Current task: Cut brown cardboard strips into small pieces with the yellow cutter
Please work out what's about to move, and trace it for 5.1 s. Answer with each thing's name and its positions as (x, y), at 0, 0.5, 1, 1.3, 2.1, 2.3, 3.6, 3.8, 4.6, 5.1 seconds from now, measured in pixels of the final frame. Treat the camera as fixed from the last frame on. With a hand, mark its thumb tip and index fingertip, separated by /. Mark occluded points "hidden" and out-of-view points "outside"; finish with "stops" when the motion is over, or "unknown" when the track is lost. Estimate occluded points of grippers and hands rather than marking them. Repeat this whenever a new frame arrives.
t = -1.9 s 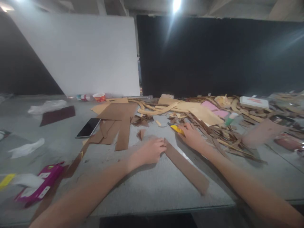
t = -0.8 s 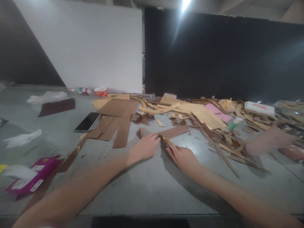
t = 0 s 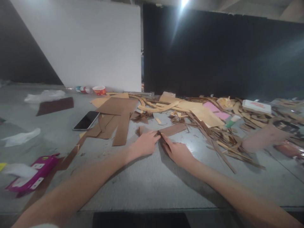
yellow cutter: (163, 139) (164, 139) (166, 141) (167, 143) (177, 131) (177, 128) stops
stacked brown cardboard strips: (170, 131) (169, 130) (170, 130) (170, 130) (173, 144) (176, 147) (184, 159) (184, 159) (184, 155) (172, 158)
small brown cardboard piece: hidden hidden hidden hidden hidden hidden (146, 134) (146, 134) (146, 128) (142, 124)
left hand: (154, 143)/(161, 139) (154, 143)/(161, 138) (153, 144)/(161, 138) (153, 143)/(160, 139) (155, 142)/(158, 146) (156, 143)/(160, 147) (165, 146)/(164, 148) (165, 146)/(164, 148) (149, 125)/(149, 125) (166, 137)/(165, 140)
right hand: (165, 145)/(163, 134) (166, 144)/(163, 133) (167, 142)/(162, 133) (170, 145)/(163, 136) (177, 137)/(175, 127) (178, 133)/(178, 130) (167, 150)/(170, 154) (167, 148)/(171, 155) (171, 135)/(175, 143) (171, 132)/(169, 139)

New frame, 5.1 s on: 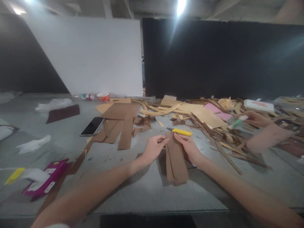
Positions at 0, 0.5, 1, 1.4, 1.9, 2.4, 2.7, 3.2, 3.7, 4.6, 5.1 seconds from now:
stacked brown cardboard strips: (176, 160) (158, 159) (156, 157) (156, 156) (155, 154) (160, 144) (158, 144) stops
left hand: (169, 139)/(169, 142) (167, 142)/(168, 146) (167, 148)/(160, 149) (167, 148)/(162, 149) (166, 144)/(166, 145) (169, 149)/(170, 138) (170, 151)/(173, 136) (169, 151)/(172, 138) (168, 150)/(170, 137) (170, 151)/(167, 139) (168, 150)/(167, 139)
right hand: (174, 135)/(173, 141) (171, 140)/(172, 145) (172, 140)/(173, 146) (172, 141)/(174, 146) (172, 141)/(173, 146) (174, 138)/(173, 143) stops

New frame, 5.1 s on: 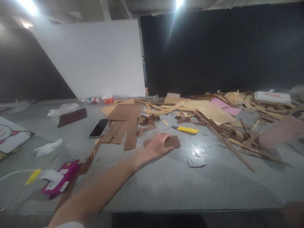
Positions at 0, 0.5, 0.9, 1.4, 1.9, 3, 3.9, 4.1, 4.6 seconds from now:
left hand: (174, 149)/(172, 137) (174, 148)/(172, 137) (174, 149)/(174, 138) (174, 148)/(174, 139) (174, 147)/(175, 142) (171, 146)/(174, 148) (169, 145)/(172, 140) stops

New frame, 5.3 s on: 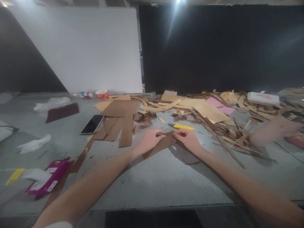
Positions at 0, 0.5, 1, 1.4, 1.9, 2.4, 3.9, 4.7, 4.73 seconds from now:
left hand: (165, 136)/(166, 136) (165, 135)/(167, 137) (164, 136)/(166, 138) (164, 134)/(166, 133) (170, 152)/(171, 148) (166, 153)/(169, 149) (165, 153)/(168, 148) (164, 150)/(172, 143) (164, 150)/(172, 143)
right hand: (173, 134)/(173, 136) (173, 134)/(173, 136) (174, 135)/(173, 137) (175, 134)/(175, 138) (176, 135)/(175, 138) (174, 139)/(175, 144) (175, 145)/(176, 148) (176, 147)/(181, 152) (176, 147)/(180, 151)

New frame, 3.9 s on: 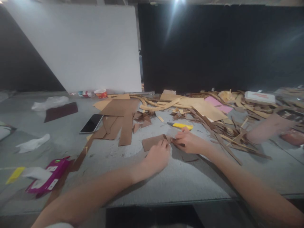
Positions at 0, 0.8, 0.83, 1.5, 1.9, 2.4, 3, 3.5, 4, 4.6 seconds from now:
stacked brown cardboard strips: (157, 142) (157, 142) (157, 142) (158, 141) (159, 142) (166, 140) (177, 157) (178, 157) (177, 157) (178, 152)
left hand: (164, 151)/(167, 146) (163, 148)/(171, 142) (163, 148)/(171, 142) (163, 148)/(173, 141) (164, 148)/(172, 143) (163, 140)/(170, 138) (165, 146)/(171, 147) (158, 145)/(170, 146) (161, 145)/(168, 148) (156, 145)/(168, 145)
right hand: (174, 144)/(175, 146) (175, 145)/(180, 150) (175, 145)/(179, 149) (177, 142)/(184, 149) (178, 141)/(181, 146) (174, 138)/(173, 138) (174, 139)/(171, 135) (174, 139)/(171, 135) (175, 140)/(170, 139) (182, 129)/(178, 125)

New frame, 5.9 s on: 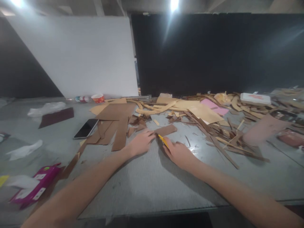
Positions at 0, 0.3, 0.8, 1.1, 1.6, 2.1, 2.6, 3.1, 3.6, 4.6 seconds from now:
right hand: (165, 147)/(164, 140) (165, 145)/(163, 137) (164, 145)/(161, 135) (164, 145)/(161, 135) (164, 145)/(161, 136) (162, 145)/(160, 135) (164, 145)/(160, 134) (162, 143)/(160, 133) (162, 141)/(160, 133) (165, 144)/(161, 138)

